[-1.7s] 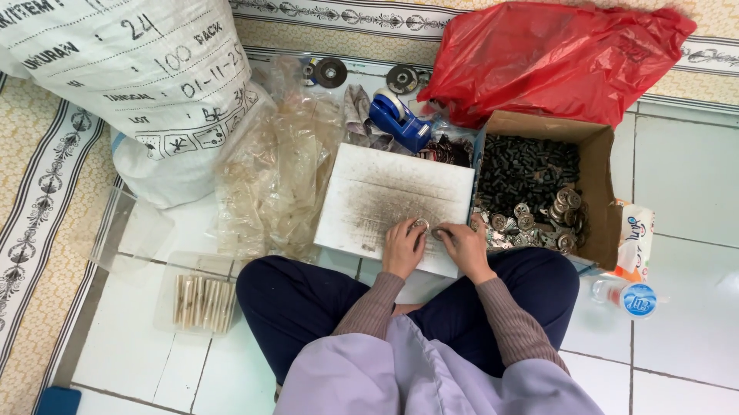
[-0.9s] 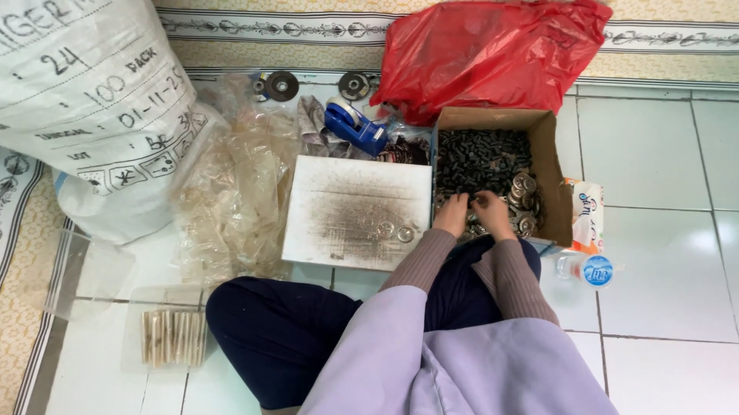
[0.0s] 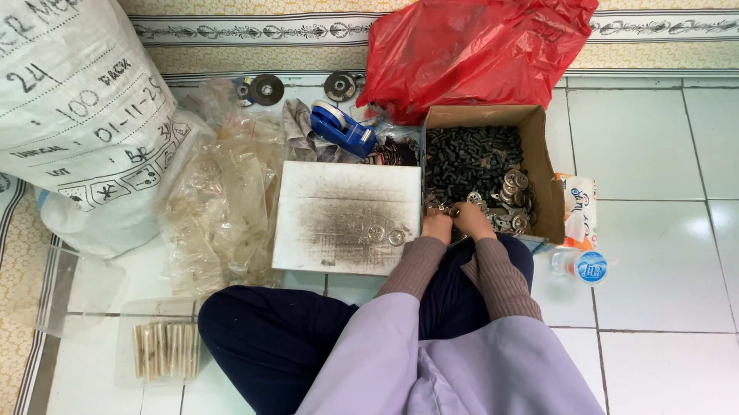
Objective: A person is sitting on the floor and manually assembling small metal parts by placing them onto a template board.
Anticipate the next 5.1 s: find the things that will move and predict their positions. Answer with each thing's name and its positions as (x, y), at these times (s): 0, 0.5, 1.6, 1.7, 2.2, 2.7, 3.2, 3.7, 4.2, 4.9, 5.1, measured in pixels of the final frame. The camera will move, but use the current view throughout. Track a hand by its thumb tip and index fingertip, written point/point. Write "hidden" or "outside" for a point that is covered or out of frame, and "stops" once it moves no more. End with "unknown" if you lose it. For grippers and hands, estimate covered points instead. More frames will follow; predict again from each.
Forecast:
round silver metal part: (453, 212) (463, 198) (350, 232) stops
left hand: (442, 224)/(443, 224) (460, 209)/(454, 205) (343, 244)/(343, 228) (340, 246)/(340, 227) (385, 250)/(385, 238) (384, 241)/(383, 236) (459, 215)/(460, 205) (449, 225)/(448, 226) (449, 223)/(446, 221) (453, 202)/(455, 195) (453, 201)/(454, 196)
right hand: (454, 218)/(451, 214) (466, 196)/(467, 192) (355, 241)/(351, 241) (356, 246)/(348, 240) (399, 247)/(398, 236) (408, 238)/(406, 222) (468, 204)/(471, 188) (459, 208)/(462, 196) (453, 210)/(455, 202) (463, 201)/(460, 195) (463, 199)/(460, 193)

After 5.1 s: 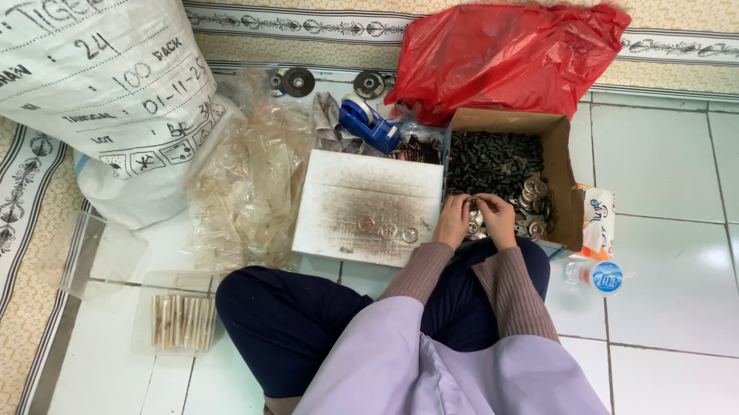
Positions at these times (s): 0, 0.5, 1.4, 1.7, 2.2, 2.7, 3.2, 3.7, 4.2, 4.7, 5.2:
round silver metal part: (472, 202) (428, 214) (415, 214) stops
round silver metal part: hidden hidden hidden hidden hidden (475, 217) (470, 207) (412, 213) (383, 217) (385, 214) (391, 214)
left hand: (468, 201)/(468, 196) (425, 209)/(426, 204) (431, 212)/(428, 202) (481, 218)/(484, 197) (469, 235)/(466, 233) (472, 223)/(469, 217) (463, 207)/(463, 198) (407, 211)/(405, 210) (382, 222)/(375, 211) stops
right hand: (477, 200)/(475, 194) (433, 213)/(432, 205) (482, 194)/(481, 185) (474, 213)/(476, 206) (473, 231)/(477, 223) (471, 220)/(472, 216) (475, 205)/(474, 199) (420, 216)/(424, 215) (396, 220)/(391, 218) (387, 240)/(382, 221) (409, 219)/(412, 203)

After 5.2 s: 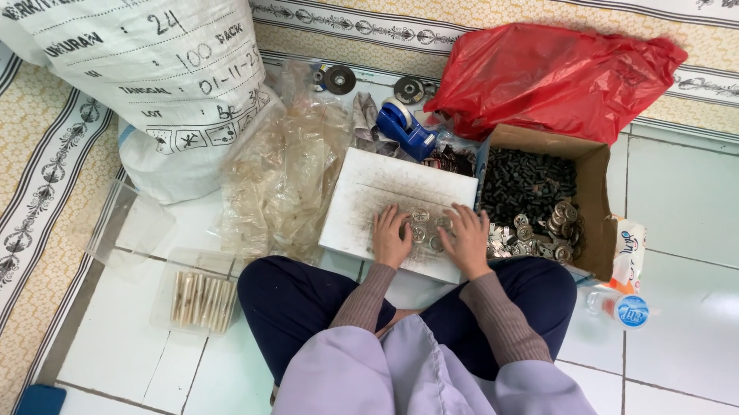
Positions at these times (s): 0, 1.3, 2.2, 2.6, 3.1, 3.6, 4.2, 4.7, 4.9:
round silver metal part: hidden (507, 226) (506, 219) (428, 216) (394, 210) hidden hidden (397, 215) (397, 215)
left hand: (409, 224)/(409, 215) (497, 239)/(501, 218) (502, 218)/(504, 210) (426, 219)/(425, 211) (394, 213)/(390, 205) (414, 227)/(409, 207) (411, 232)/(412, 212) (513, 223)/(520, 200) (503, 245)/(496, 226)
right hand: (438, 226)/(443, 210) (509, 234)/(506, 223) (508, 219)/(508, 215) (428, 237)/(429, 214) (395, 238)/(396, 211) (416, 238)/(423, 214) (420, 240)/(426, 219) (507, 214)/(519, 205) (501, 233)/(508, 223)

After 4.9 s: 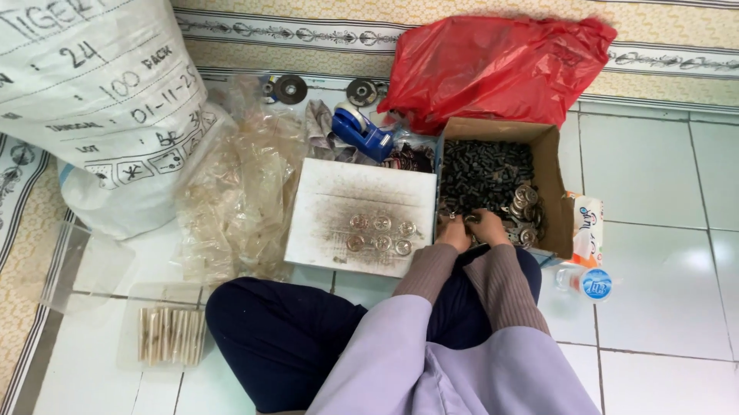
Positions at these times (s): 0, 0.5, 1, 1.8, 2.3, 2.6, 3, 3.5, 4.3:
round silver metal part: hidden hidden (461, 211) (466, 204) (415, 211) (406, 204) (407, 204) (407, 206) (414, 206)
left hand: (469, 234)/(461, 216) (458, 240)/(457, 231) (460, 215)/(459, 206) (463, 206)/(462, 206) (396, 222)/(391, 210) (395, 224)/(390, 207) (393, 223)/(386, 205) (394, 225)/(387, 206) (456, 231)/(458, 226)
right hand: (467, 222)/(473, 211) (471, 231)/(472, 221) (466, 209)/(469, 206) (468, 200)/(471, 196) (418, 216)/(415, 208) (413, 220)/(406, 204) (400, 236)/(400, 211) (400, 236)/(402, 213) (461, 229)/(459, 219)

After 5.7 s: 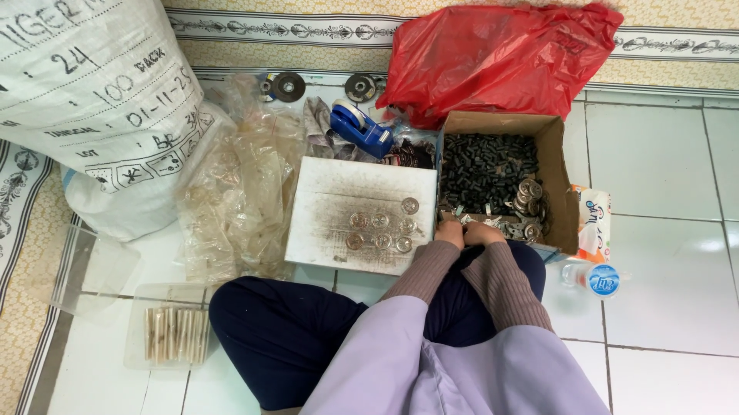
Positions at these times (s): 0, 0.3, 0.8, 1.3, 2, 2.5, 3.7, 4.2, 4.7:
left hand: (453, 236)/(454, 233) (455, 235)/(455, 231) (456, 230)/(456, 223) (467, 208)/(468, 202) (463, 235)/(449, 211) (454, 238)/(450, 234) (466, 208)/(462, 207) (470, 202)/(471, 207) (478, 213)/(469, 199)
right hand: (459, 237)/(463, 235) (465, 240)/(467, 242) (463, 229)/(463, 227) (477, 207)/(471, 207) (484, 214)/(498, 204) (485, 239)/(502, 228) (471, 211)/(478, 201) (480, 206)/(482, 201) (472, 203)/(472, 201)

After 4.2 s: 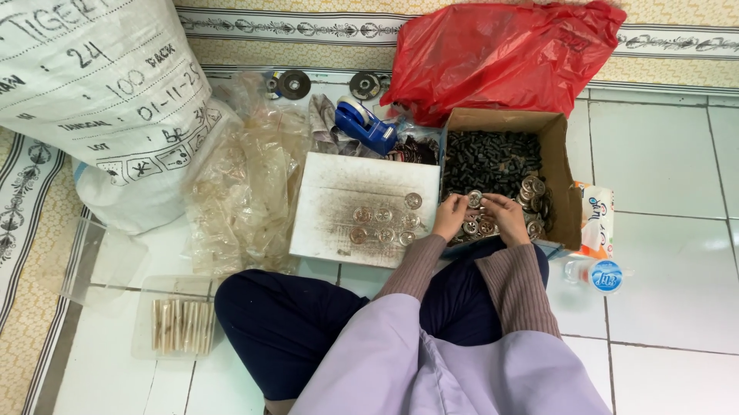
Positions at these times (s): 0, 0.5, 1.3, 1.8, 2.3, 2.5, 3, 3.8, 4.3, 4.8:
round silver metal part: (475, 199) (470, 203) (469, 204) (465, 205) (471, 199) (440, 198) (393, 204) stops
left hand: (472, 196)/(473, 202) (480, 207)/(470, 194) (485, 210)/(472, 196) (477, 210)/(468, 198) (471, 201)/(466, 195) (449, 200)/(444, 196) (380, 216)/(377, 199) (386, 219)/(381, 204) (485, 212)/(489, 193) (481, 219)/(486, 202)
right hand: (482, 200)/(484, 195) (474, 197)/(474, 195) (480, 199)/(477, 196) (476, 196)/(481, 187) (478, 196)/(480, 197) (455, 198)/(457, 196) (398, 199)/(402, 197) (422, 209)/(421, 187) (466, 213)/(466, 202) (465, 230)/(462, 227)

